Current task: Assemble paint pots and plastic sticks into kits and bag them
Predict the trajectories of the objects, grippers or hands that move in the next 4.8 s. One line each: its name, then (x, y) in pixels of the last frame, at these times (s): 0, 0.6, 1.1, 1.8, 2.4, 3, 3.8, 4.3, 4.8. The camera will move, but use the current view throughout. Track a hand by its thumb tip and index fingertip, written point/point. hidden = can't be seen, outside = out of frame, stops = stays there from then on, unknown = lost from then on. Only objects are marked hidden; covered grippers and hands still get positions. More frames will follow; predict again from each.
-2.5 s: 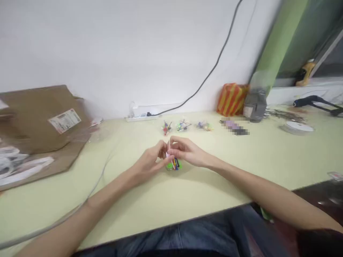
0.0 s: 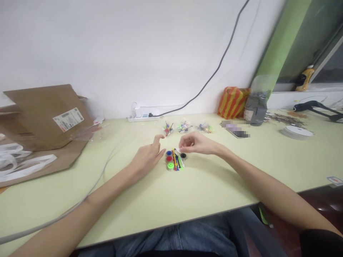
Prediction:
left hand: (165, 150)/(165, 140) (162, 155)/(161, 158) (162, 155)/(161, 159) (162, 155)/(161, 158) (159, 153)/(160, 156) (144, 146)/(142, 149) (147, 158)/(145, 157) (143, 160)/(141, 158) unknown
right hand: (179, 152)/(182, 153) (189, 165)/(195, 164) (186, 164)/(192, 163) (186, 165)/(185, 160) (197, 139)/(198, 138) (194, 145)/(194, 142) (193, 156)/(191, 152) (195, 155)/(193, 155) (190, 158)/(189, 159)

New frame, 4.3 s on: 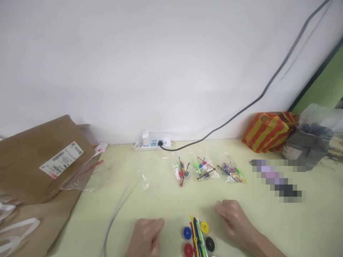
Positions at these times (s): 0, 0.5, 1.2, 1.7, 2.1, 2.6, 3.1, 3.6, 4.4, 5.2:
clear plastic bag: (182, 170) (182, 170) (182, 170) (182, 170) (183, 171) (194, 185) (212, 185) (234, 184) (195, 215) (187, 214)
black plastic disc: hidden hidden hidden hidden hidden hidden (256, 250) outside stops
red plastic stick: hidden hidden hidden hidden hidden hidden (213, 214) (206, 213) stops
red plastic disc: (181, 174) (181, 174) (181, 174) (181, 174) (182, 175) (188, 193) (210, 204) (205, 204) stops
bunch of multicoloured sticks with discs: (183, 171) (183, 171) (183, 171) (183, 171) (184, 174) (190, 198) (211, 217) (213, 237) stops
right hand: (225, 222)/(223, 225) (217, 227)/(217, 232) (228, 220)/(223, 223) (203, 195)/(200, 190) (186, 174)/(190, 177) (202, 190)/(208, 192) (231, 184)/(231, 183) (252, 181)/(249, 178) (223, 235)/(221, 228) (218, 219)/(212, 204)

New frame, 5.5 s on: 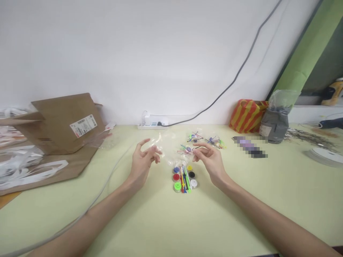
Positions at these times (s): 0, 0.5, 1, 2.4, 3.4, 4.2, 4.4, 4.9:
clear plastic bag: (174, 148) (175, 139) (157, 134) (155, 143) (158, 146) stops
black plastic stick: (196, 151) (196, 151) (196, 151) (195, 151) (205, 148) (210, 167) (202, 169) (202, 180)
black plastic disc: (194, 149) (194, 149) (194, 149) (194, 151) (204, 148) (197, 154) (190, 157) (186, 162)
left hand: (158, 147)/(153, 139) (170, 157)/(169, 161) (152, 147)/(152, 151) (152, 156)/(150, 149) (151, 156)/(150, 145) (194, 167)/(194, 153) (189, 163)/(188, 155) (188, 164)/(187, 164)
right hand: (194, 149)/(194, 146) (186, 155)/(187, 143) (199, 148)/(195, 144) (196, 153)/(193, 152) (200, 147)/(201, 148) (200, 147)/(199, 152) (192, 154)/(193, 158) (188, 159)/(189, 161)

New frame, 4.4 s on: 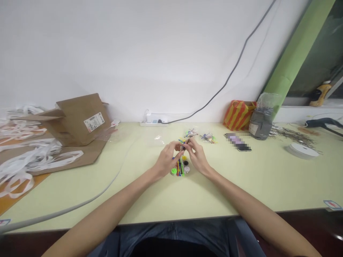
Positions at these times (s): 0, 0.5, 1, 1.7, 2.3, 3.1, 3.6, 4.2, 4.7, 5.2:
black plastic stick: (184, 145) (181, 148) (183, 147) (187, 144) (192, 151) (193, 146) (194, 147) (196, 164) stops
black plastic disc: (183, 146) (180, 150) (179, 150) (191, 145) (192, 157) stops
left hand: (184, 152)/(183, 147) (182, 153)/(182, 153) (181, 152)/(181, 149) (181, 153)/(179, 141) (166, 151)/(163, 155) stops
right hand: (185, 145)/(187, 148) (182, 148)/(183, 151) (182, 146)/(184, 147) (184, 146)/(185, 148) (194, 157)/(194, 158) (196, 149)/(197, 152) (197, 149)/(199, 153) (197, 159)/(200, 160) (200, 164)/(201, 164) (196, 160)/(199, 162)

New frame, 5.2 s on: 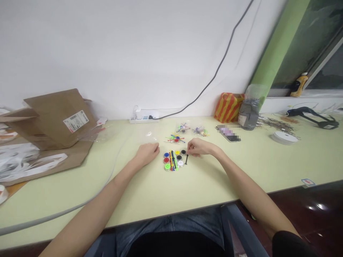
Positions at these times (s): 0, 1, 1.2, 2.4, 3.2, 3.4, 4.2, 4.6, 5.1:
red plastic stick: hidden hidden hidden (177, 130) (176, 142) (177, 142) (174, 144) (189, 143) (197, 157)
red plastic disc: hidden hidden hidden (179, 132) (175, 145) (175, 144) (174, 147) (166, 148) (156, 146)
left hand: (158, 148)/(156, 153) (158, 148)/(156, 153) (158, 148)/(156, 153) (162, 142)/(161, 144) (176, 149)/(177, 148) (176, 148)/(177, 147) (173, 150)/(173, 154) (169, 147)/(168, 148) (158, 146)/(157, 146)
right hand: (188, 155)/(191, 156) (190, 158)/(190, 158) (190, 159)/(191, 159) (179, 134)/(180, 135) (176, 145)/(177, 146) (176, 144)/(177, 145) (176, 142)/(179, 149) (189, 143)/(193, 148) (196, 156)/(199, 157)

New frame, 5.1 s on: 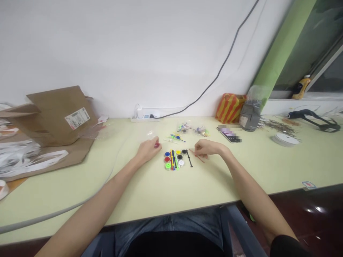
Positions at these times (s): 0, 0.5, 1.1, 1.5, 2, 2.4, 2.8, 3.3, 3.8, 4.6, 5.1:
red plastic stick: (198, 156) (199, 155) (198, 155) (198, 158) (195, 157) (194, 159) (194, 159) (192, 159) (193, 162) stops
red plastic disc: (157, 145) (157, 147) (157, 147) (158, 147) (158, 147) (158, 147) (158, 146) (159, 142) (175, 145) (189, 154) (187, 156)
left hand: (159, 145)/(158, 145) (160, 147)/(158, 148) (160, 147)/(158, 148) (160, 147)/(158, 148) (160, 147)/(158, 149) (160, 147)/(158, 149) (160, 147)/(158, 149) (163, 143)/(160, 143) (177, 149)/(172, 145) (159, 138)/(157, 147) (161, 140)/(158, 148)
right hand: (197, 155)/(199, 157) (198, 156)/(200, 155) (200, 155)/(199, 155) (197, 156)/(194, 155) (197, 158)/(196, 158) (195, 159)/(195, 158) (194, 158)/(194, 159) (192, 156)/(193, 157) (175, 145)/(175, 146) (191, 155)/(189, 156) (189, 158)/(187, 159)

